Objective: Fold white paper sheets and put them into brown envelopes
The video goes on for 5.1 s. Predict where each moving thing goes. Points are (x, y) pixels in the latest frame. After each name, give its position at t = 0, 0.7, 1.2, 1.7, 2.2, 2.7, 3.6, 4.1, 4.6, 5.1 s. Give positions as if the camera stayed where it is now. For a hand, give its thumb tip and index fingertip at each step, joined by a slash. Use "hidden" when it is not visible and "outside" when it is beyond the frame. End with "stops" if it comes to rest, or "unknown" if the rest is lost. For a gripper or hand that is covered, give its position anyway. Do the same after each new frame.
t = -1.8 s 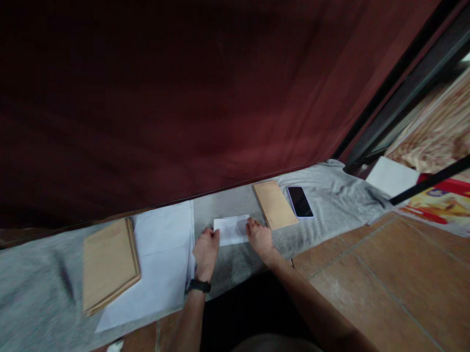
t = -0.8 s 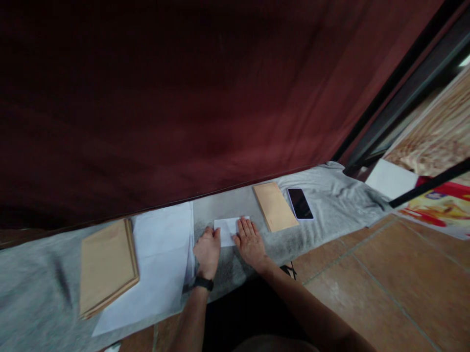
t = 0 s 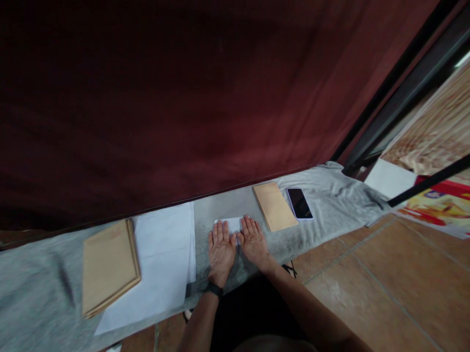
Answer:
folded white paper sheet: (234, 230) (234, 230) (234, 231) (234, 231) (234, 231) (235, 231) (231, 230) (239, 217) (235, 231) (233, 227)
left hand: (233, 237)/(226, 223) (230, 239)/(226, 224) (230, 238)/(223, 225) (224, 240)/(219, 225) (240, 240)/(242, 226) (226, 234)/(223, 221) (218, 239)/(210, 225) (222, 230)/(220, 225) (218, 239)/(211, 220) (230, 236)/(226, 222)
right hand: (240, 235)/(242, 220) (236, 240)/(235, 226) (242, 238)/(243, 223) (242, 238)/(244, 223) (244, 239)/(243, 224) (242, 239)/(245, 223) (243, 241)/(248, 223) (245, 227)/(235, 222) (244, 240)/(238, 242) (239, 238)/(238, 222)

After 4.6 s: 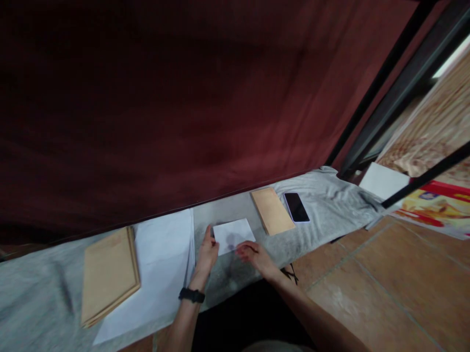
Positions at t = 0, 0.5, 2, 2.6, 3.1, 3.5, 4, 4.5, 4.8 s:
left hand: (217, 244)/(210, 226) (229, 241)/(225, 227) (231, 245)/(224, 230) (231, 260)/(227, 243) (238, 268)/(233, 254) (240, 267)/(233, 250) (240, 267)/(233, 247) (239, 259)/(235, 240) (253, 238)/(252, 225)
right hand: (242, 244)/(237, 247) (238, 243)/(236, 227) (238, 241)/(236, 228) (240, 240)/(240, 225) (220, 252)/(215, 245) (218, 237)/(215, 228) (239, 259)/(237, 241) (249, 256)/(247, 238) (248, 257)/(247, 240)

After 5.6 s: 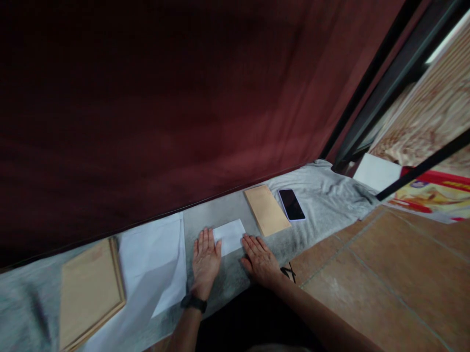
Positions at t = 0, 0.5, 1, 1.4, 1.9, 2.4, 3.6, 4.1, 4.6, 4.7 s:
folded white paper sheet: (227, 239) (227, 237) (227, 237) (226, 238) (226, 237) (227, 237) (221, 250) (225, 241) stops
left hand: (219, 245)/(210, 231) (228, 263)/(223, 245) (226, 273)/(222, 253) (224, 273)/(215, 255) (235, 244)/(231, 229) (232, 246)/(230, 230) (203, 241)/(202, 237) (208, 246)/(207, 238) (210, 246)/(208, 235) (219, 243)/(216, 232)
right hand: (242, 260)/(242, 240) (244, 259)/(242, 241) (231, 271)/(228, 252) (243, 263)/(241, 245) (244, 262)/(240, 245) (233, 238)/(233, 226) (242, 235)/(241, 240) (241, 231)/(239, 220) (229, 250)/(229, 234) (229, 250)/(230, 234)

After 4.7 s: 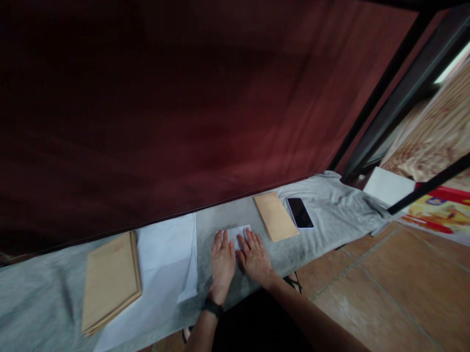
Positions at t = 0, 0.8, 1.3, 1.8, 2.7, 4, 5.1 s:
left hand: (229, 245)/(227, 234) (226, 259)/(220, 243) (227, 258)/(220, 242) (221, 257)/(213, 242) (234, 251)/(230, 238) (235, 246)/(226, 233) (240, 269)/(233, 250)
right hand: (238, 253)/(239, 237) (239, 251)/(239, 237) (244, 239)/(242, 229) (245, 225)/(240, 227) (249, 247)/(244, 237) (243, 252)/(244, 236) (254, 269)/(251, 251)

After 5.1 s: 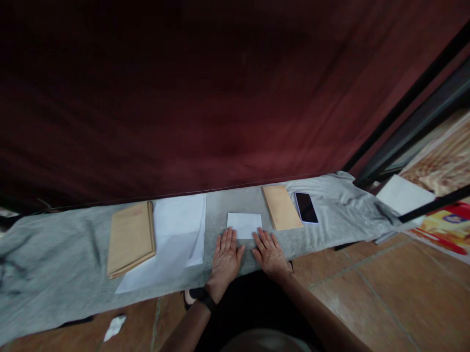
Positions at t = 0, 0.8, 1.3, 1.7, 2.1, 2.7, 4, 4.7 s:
folded white paper sheet: (245, 226) (245, 226) (241, 229) (245, 238) (242, 226) (242, 225) (243, 229) (244, 229)
left hand: (242, 248)/(237, 231) (232, 233)/(228, 220) (227, 230)/(220, 217) (227, 239)/(228, 232) (231, 236)/(227, 236) (229, 233)/(225, 234) (225, 231)/(230, 221) (241, 247)/(238, 232)
right hand: (255, 251)/(253, 234) (253, 250)/(253, 234) (254, 249)/(253, 235) (264, 235)/(259, 230) (261, 223)/(259, 227) (259, 227)/(258, 228) (257, 232)/(259, 230) (259, 240)/(256, 229)

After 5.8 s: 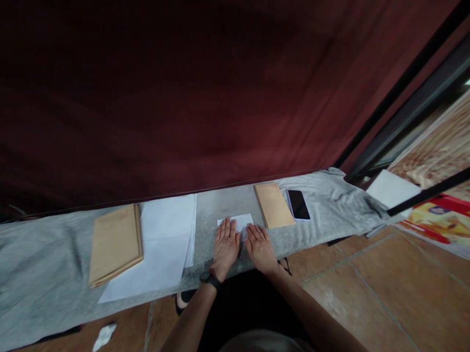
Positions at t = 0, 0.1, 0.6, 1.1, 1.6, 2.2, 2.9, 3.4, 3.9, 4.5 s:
left hand: (237, 235)/(234, 222) (236, 236)/(234, 222) (233, 236)/(227, 222) (236, 238)/(228, 223) (234, 241)/(230, 227) (229, 262)/(226, 243) (215, 249)/(225, 241) (218, 244)/(226, 242) (221, 229)/(218, 228) (220, 234)/(219, 228)
right hand: (245, 240)/(243, 228) (243, 234)/(240, 223) (240, 231)/(241, 219) (240, 232)/(241, 218) (238, 233)/(242, 218) (238, 232)/(240, 218) (246, 236)/(248, 222) (246, 239)/(244, 227) (253, 217)/(251, 222) (239, 237)/(239, 223)

